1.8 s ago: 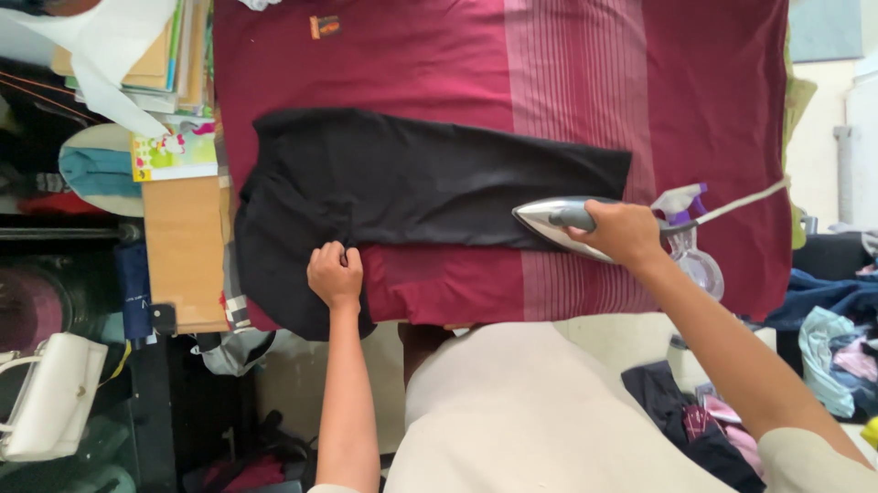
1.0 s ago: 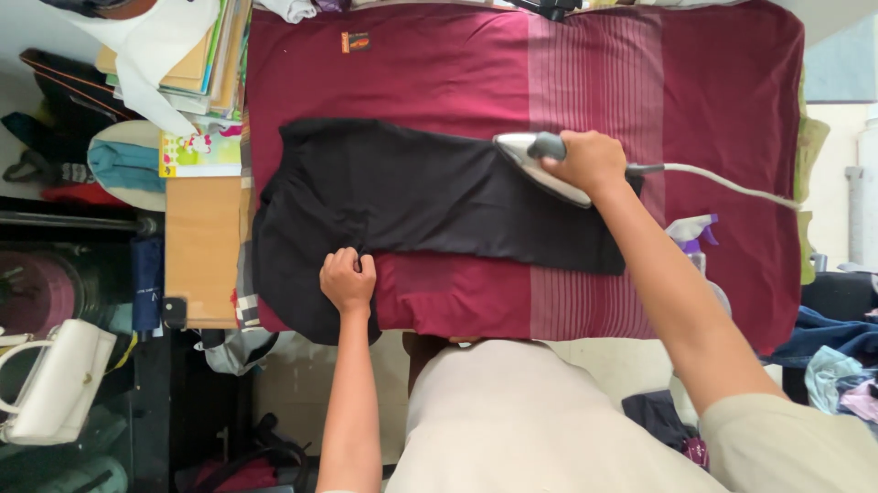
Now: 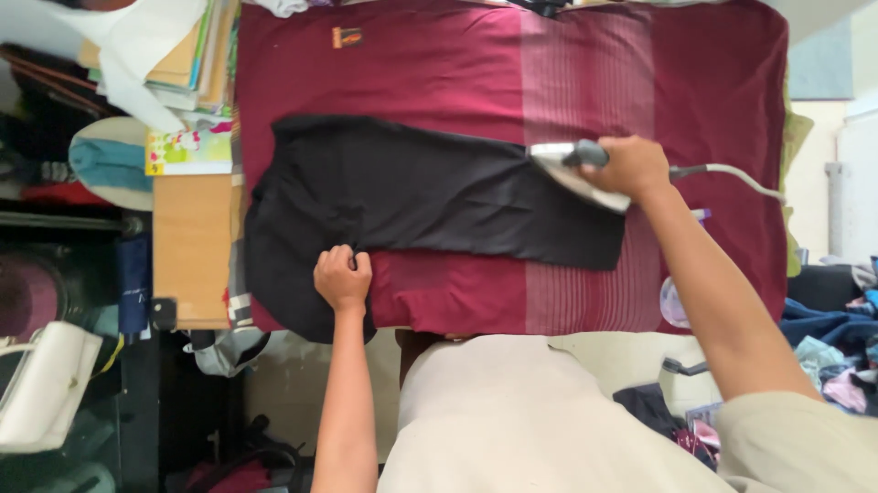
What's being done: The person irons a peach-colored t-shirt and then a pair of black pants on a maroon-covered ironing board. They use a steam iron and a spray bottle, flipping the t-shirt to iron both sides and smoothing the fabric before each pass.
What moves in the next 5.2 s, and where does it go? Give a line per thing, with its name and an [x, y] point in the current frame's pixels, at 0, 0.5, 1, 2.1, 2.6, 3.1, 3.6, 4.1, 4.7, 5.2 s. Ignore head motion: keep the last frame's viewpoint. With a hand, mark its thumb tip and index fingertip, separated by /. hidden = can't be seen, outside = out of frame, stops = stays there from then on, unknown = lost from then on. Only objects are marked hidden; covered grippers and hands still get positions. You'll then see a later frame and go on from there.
black pants: [402, 192] [402, 192] [401, 192] [397, 203] [393, 193] [416, 89] outside [390, 153] [396, 167] [389, 167]
gray steam iron: [580, 170] [443, 193] [558, 212] [572, 180] [647, 105] [639, 113] stops
left hand: [357, 253]/[353, 268] [277, 174]/[253, 171] [269, 151]/[265, 158] [266, 158]/[265, 167] [265, 192]/[271, 198] outside outside [269, 174]/[255, 175] [253, 183]/[239, 186] [353, 162]/[368, 137]
right hand: [578, 175]/[599, 163] [438, 201]/[456, 183] [549, 216]/[573, 198] [564, 178]/[598, 178] [603, 100]/[638, 61] [410, 269]/[391, 239] [608, 120]/[607, 95] [598, 182]/[615, 177] [606, 199]/[628, 199] [589, 201]/[591, 171]

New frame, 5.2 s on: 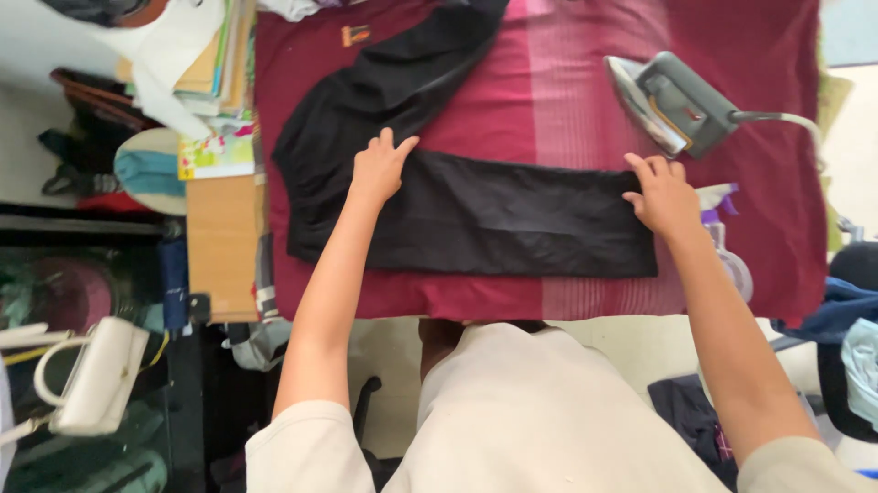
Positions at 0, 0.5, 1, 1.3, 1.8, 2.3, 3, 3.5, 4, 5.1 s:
gray steam iron: [672, 104] [672, 104] [672, 104] [672, 104] [672, 104] [697, 102] [439, 238] [403, 213] [395, 207] [355, 219]
clear spray bottle with purple nozzle: [723, 246] [734, 240] [592, 222] [596, 245] [787, 281] [710, 214] stops
left hand: [391, 167]/[406, 142] [530, 227]/[526, 183] [466, 269]/[468, 266] [310, 301]/[320, 292] [392, 226]/[402, 223] [435, 253]/[439, 253] [416, 258]/[413, 256] [408, 263]/[407, 252] [409, 263]/[407, 253] [293, 201]/[290, 204]
right hand: [629, 199]/[631, 168] [691, 227]/[740, 189] [575, 211]/[554, 185] [567, 221]/[548, 195] [742, 250]/[750, 238] [685, 98]/[725, 71] [460, 244]/[485, 242] [440, 219]/[466, 216] [432, 212]/[457, 209] [395, 226]/[416, 213]

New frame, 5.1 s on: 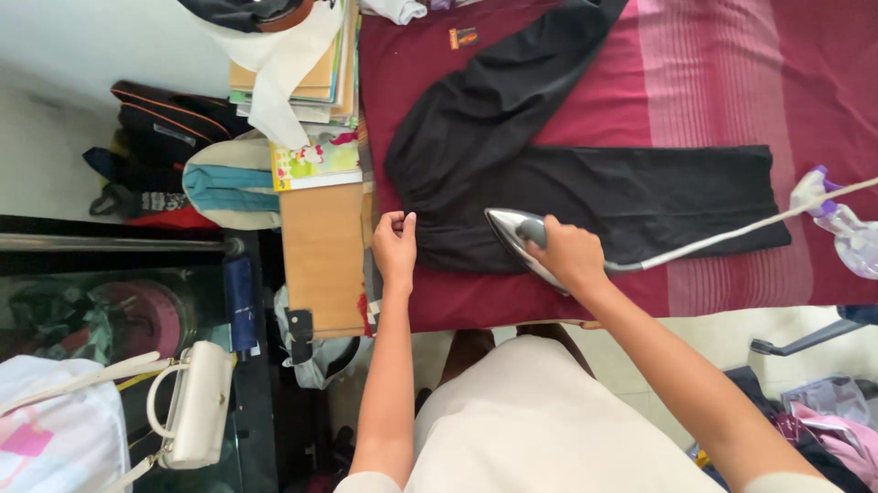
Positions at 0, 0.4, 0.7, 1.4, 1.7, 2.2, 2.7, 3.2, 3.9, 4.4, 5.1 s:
gray steam iron: [531, 242] [477, 207] [481, 209] [495, 243] [549, 250] [499, 245] [510, 235] [675, 205] [613, 207] [641, 179] [661, 236]
left hand: [411, 213]/[403, 215] [412, 216]/[404, 217] [411, 215]/[405, 216] [423, 238]/[415, 244] [422, 239]/[411, 244] [420, 238]/[408, 242] [416, 235]/[407, 241] [419, 214]/[401, 227] [417, 215]/[401, 227] [417, 214]/[403, 224] [544, 235]/[539, 205]
right hand: [524, 241]/[546, 228] [469, 219]/[485, 202] [472, 215]/[488, 197] [499, 254]/[509, 235] [551, 263]/[555, 242] [490, 255]/[502, 237] [503, 246]/[514, 227] [653, 195]/[685, 193] [599, 198]/[626, 198] [628, 170]/[657, 172] [649, 232]/[670, 238]

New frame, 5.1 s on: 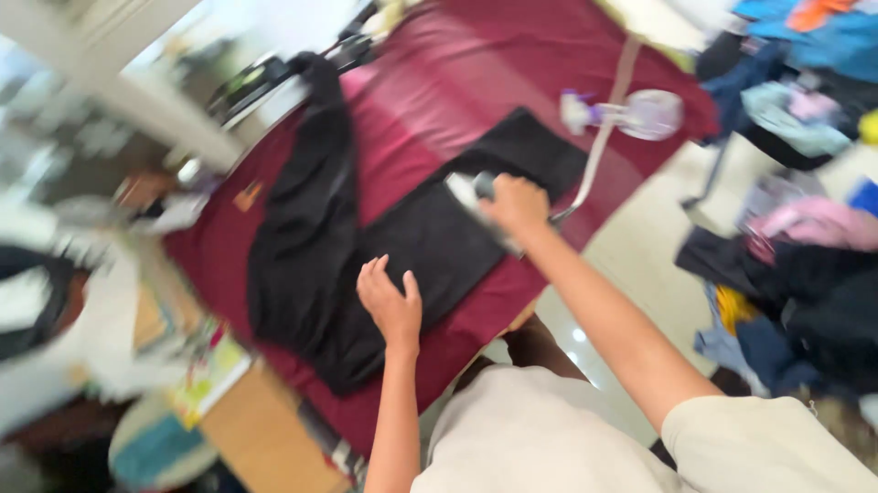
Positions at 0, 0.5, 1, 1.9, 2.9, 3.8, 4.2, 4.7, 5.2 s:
black pants: [368, 253] [368, 253] [368, 253] [368, 253] [368, 253] [368, 253] [378, 244] [374, 293] [395, 230]
gray steam iron: [484, 205] [521, 202] [492, 192] [523, 160] [528, 162] [517, 43] stops
left hand: [405, 274]/[380, 257] [470, 248]/[441, 223] [433, 249]/[406, 226] [425, 242]/[393, 221] [414, 243]/[389, 224] [364, 385]/[346, 352] [257, 385]/[258, 382] [78, 376]/[80, 410] [241, 216]/[242, 230]
right hand: [481, 203]/[501, 193] [503, 210]/[515, 203] [475, 197]/[483, 193] [513, 161]/[536, 148] [513, 166]/[531, 148] [570, 207]/[544, 181] [592, 140]/[568, 138] [645, 134]/[625, 126] [587, 119]/[591, 104]

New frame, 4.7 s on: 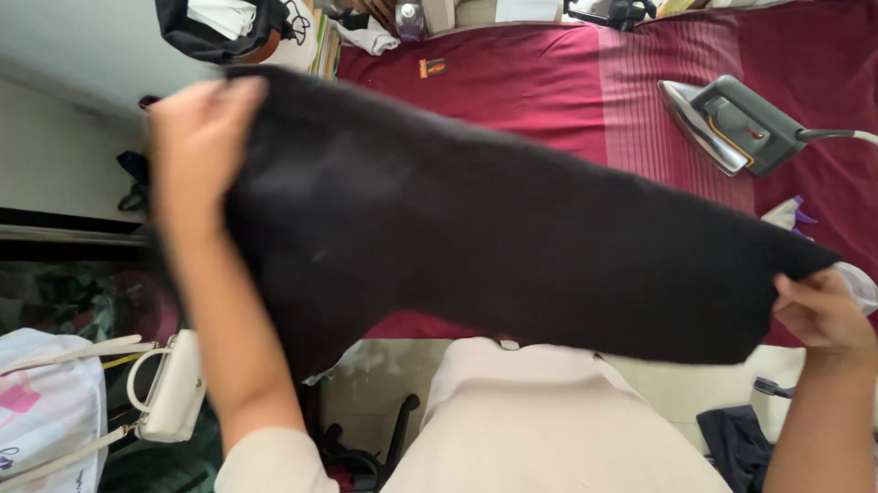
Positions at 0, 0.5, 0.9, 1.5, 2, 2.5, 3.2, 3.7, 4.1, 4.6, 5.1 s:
black pants: [446, 226] [497, 199] [472, 206] stops
gray steam iron: [731, 125] [731, 125] [731, 125] [731, 125] [731, 125] [560, 156] [400, 184] [397, 143] [425, 191] [419, 174] [479, 128]
clear spray bottle with purple nozzle: [827, 260] [827, 260] [819, 247] [694, 284] [756, 246] stops
left hand: [243, 104]/[224, 129] [402, 97]/[393, 109] [377, 142]/[371, 147] [381, 142]/[382, 147] [388, 150]/[386, 155] [392, 150]/[380, 150] [382, 153]/[379, 154] [376, 150]/[374, 153] stops
right hand: [773, 287]/[760, 268] [729, 239]/[744, 229] [748, 236]/[779, 198] [655, 254]/[644, 244] [761, 182]/[793, 147] [567, 157]/[594, 145] [418, 199]/[433, 184] [418, 153]/[435, 140] [444, 209]/[462, 197] [438, 191]/[453, 177] [495, 140]/[516, 129]

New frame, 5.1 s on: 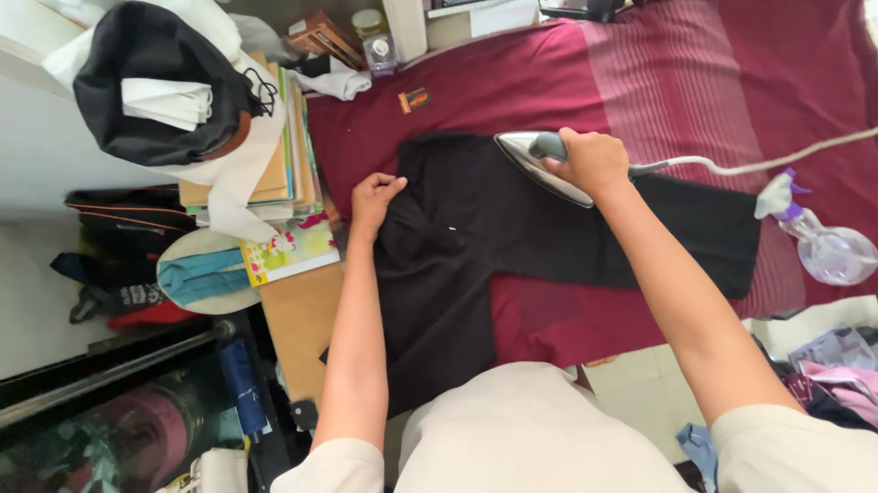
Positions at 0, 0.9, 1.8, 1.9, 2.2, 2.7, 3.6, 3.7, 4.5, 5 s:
gray steam iron: [549, 162] [492, 166] [588, 245] [655, 254] [570, 249] [674, 260] [724, 258] [694, 254] [703, 250] [654, 197]
right hand: [546, 163]/[569, 149] [487, 167]/[504, 145] [579, 253]/[597, 232] [639, 257]/[664, 243] [560, 264]/[576, 251] [667, 266]/[691, 251] [703, 258]/[732, 251] [681, 262]/[695, 246] [691, 243]/[723, 244] [638, 187]/[669, 186]

